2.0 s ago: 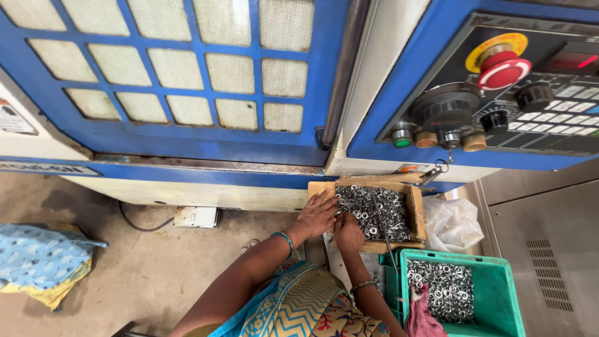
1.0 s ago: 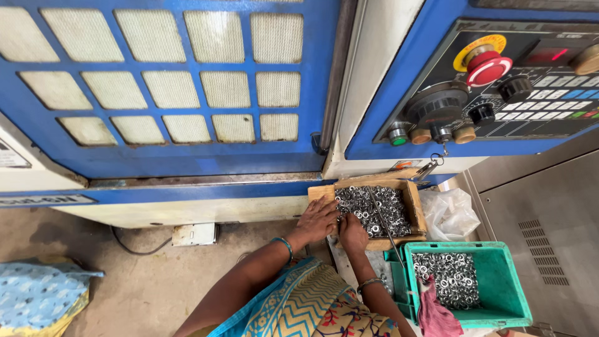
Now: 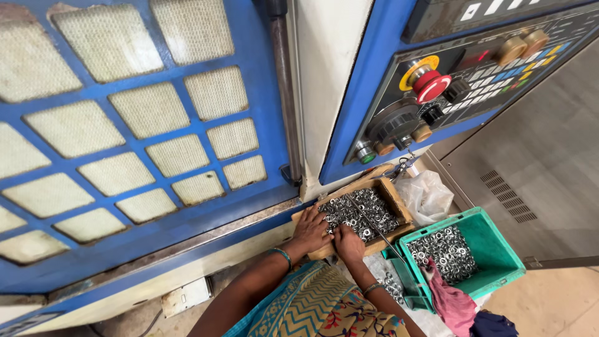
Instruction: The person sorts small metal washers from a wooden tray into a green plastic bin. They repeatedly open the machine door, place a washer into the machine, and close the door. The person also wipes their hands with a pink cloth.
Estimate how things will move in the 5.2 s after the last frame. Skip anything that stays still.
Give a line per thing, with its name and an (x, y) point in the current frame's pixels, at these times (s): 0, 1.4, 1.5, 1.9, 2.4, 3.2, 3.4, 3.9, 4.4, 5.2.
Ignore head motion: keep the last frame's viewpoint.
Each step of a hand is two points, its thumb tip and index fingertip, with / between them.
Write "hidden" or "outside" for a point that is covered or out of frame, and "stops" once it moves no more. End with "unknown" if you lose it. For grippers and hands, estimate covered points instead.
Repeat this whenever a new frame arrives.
left hand: (332, 238)/(325, 223) (331, 240)/(329, 224) (330, 240)/(329, 225) (331, 240)/(330, 224) (331, 240)/(330, 224) (329, 240)/(328, 224) (329, 243)/(329, 225) (331, 246)/(329, 227) (327, 248)/(326, 228) (325, 249)/(327, 229)
right hand: (336, 230)/(339, 230) (335, 235)/(341, 233) (335, 235)/(341, 233) (337, 235)/(343, 232) (336, 236)/(341, 232) (333, 236)/(336, 232) (334, 236)/(336, 232) (339, 235)/(341, 228) (340, 242)/(344, 225) (341, 242)/(345, 225)

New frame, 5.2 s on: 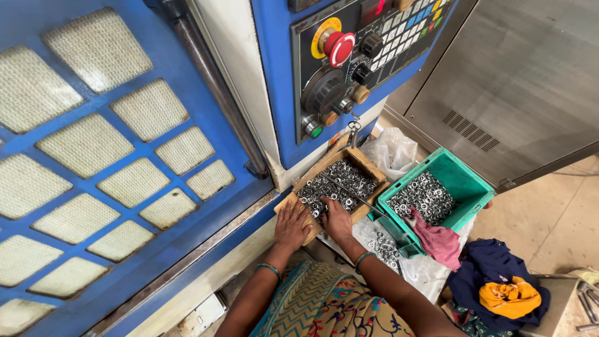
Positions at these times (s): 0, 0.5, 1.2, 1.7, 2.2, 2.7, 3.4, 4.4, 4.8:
right hand: (324, 215)/(323, 198) (321, 213)/(323, 209) (323, 216)/(323, 211) stops

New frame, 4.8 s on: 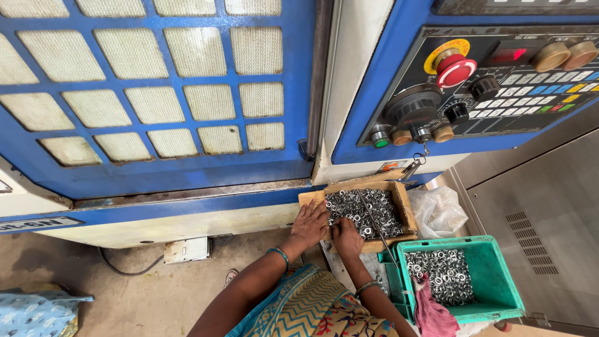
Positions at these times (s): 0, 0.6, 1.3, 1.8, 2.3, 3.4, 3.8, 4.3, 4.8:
blue sliding machine door with grid window: (177, 82) (177, 82) (177, 82) (177, 82) (177, 82) (107, 86) (95, 91) (22, 92) outside
small metal washer: hidden hidden hidden hidden hidden (295, 163) (288, 172) (217, 182) (157, 194)
left hand: (327, 228)/(328, 212) (326, 228)/(328, 212) (327, 228)/(328, 211) (326, 228)/(328, 212) (325, 228)/(328, 211) (323, 77)/(320, 68) (316, 89)/(313, 90) (201, 101)/(208, 104) (40, 94)/(54, 99)
right hand: (335, 227)/(339, 222) (335, 227)/(338, 222) (333, 226)/(338, 224) (333, 226)/(337, 224) (333, 226)/(337, 224) (290, 174)/(301, 163) (281, 180)/(293, 171) (216, 186)/(217, 182) (159, 198)/(160, 195)

